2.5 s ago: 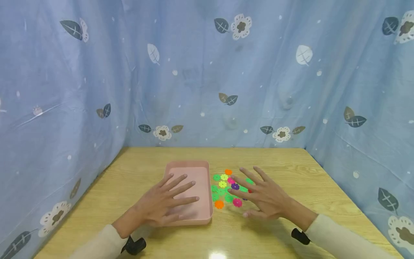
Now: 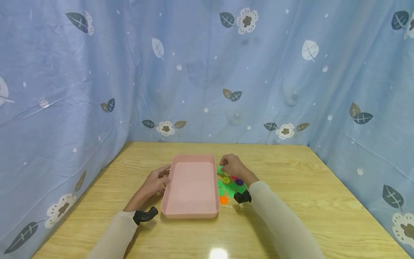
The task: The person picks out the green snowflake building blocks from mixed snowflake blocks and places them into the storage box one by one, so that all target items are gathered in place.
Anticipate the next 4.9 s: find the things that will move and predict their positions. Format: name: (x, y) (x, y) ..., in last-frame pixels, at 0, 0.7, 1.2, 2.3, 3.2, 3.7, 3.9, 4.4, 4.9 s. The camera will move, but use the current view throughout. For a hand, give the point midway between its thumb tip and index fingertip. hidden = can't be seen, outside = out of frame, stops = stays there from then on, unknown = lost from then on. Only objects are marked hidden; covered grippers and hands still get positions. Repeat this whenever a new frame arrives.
green snowflake block: (221, 170) (208, 165) (190, 171) (176, 177) stops
right hand: (221, 169) (208, 164) (191, 171) (181, 178) (199, 164) (214, 165) (216, 165) (219, 179) (219, 186)

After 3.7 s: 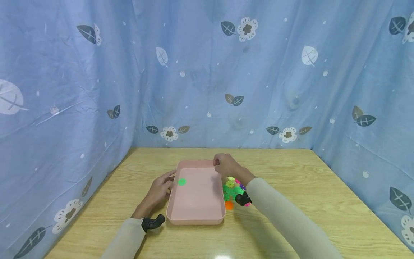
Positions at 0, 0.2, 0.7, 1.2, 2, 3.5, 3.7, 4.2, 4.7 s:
green snowflake block: (226, 189) (226, 189) (226, 189) (224, 188) (222, 167) (190, 185) stops
right hand: (217, 169) (220, 168) (223, 183) (223, 190) (224, 166) (194, 185) (193, 186) (191, 187) (191, 181)

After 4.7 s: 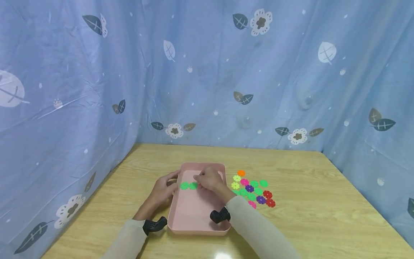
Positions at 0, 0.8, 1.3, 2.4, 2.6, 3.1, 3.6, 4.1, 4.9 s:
green snowflake block: (232, 199) (232, 199) (232, 199) (233, 197) (232, 195) (232, 181) (224, 173) (213, 174) (205, 185)
right hand: (196, 181) (219, 169) (230, 190) (232, 202) (232, 200) (233, 180) (224, 172) (215, 174) (207, 185)

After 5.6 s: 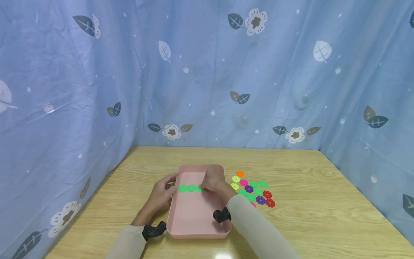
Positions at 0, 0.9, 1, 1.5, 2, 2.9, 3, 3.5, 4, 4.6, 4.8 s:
green snowflake block: (234, 194) (234, 194) (234, 194) (234, 194) (234, 194) (232, 192) (232, 191) (229, 175) (223, 175) (212, 179) (209, 182)
right hand: (203, 189) (220, 175) (223, 176) (235, 188) (236, 198) (235, 196) (236, 194) (230, 179) (224, 174) (217, 178) (214, 179)

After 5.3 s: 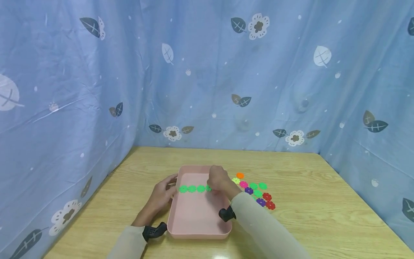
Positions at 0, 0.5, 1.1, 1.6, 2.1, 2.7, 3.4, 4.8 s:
green snowflake block: (243, 195) (243, 195) (243, 195) (243, 195) (243, 195) (243, 195) (243, 194) (224, 182)
right hand: (212, 184) (212, 185) (216, 183) (218, 180) (237, 182) (244, 197) (245, 197) (226, 182)

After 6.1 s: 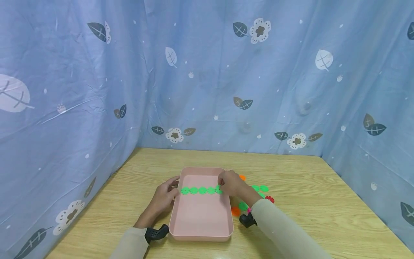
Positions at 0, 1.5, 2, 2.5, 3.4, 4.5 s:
green snowflake block: (265, 189) hidden hidden (266, 188) (256, 179) (218, 178)
right hand: (222, 189) (249, 179) (264, 184) (267, 190) (258, 178) (219, 177)

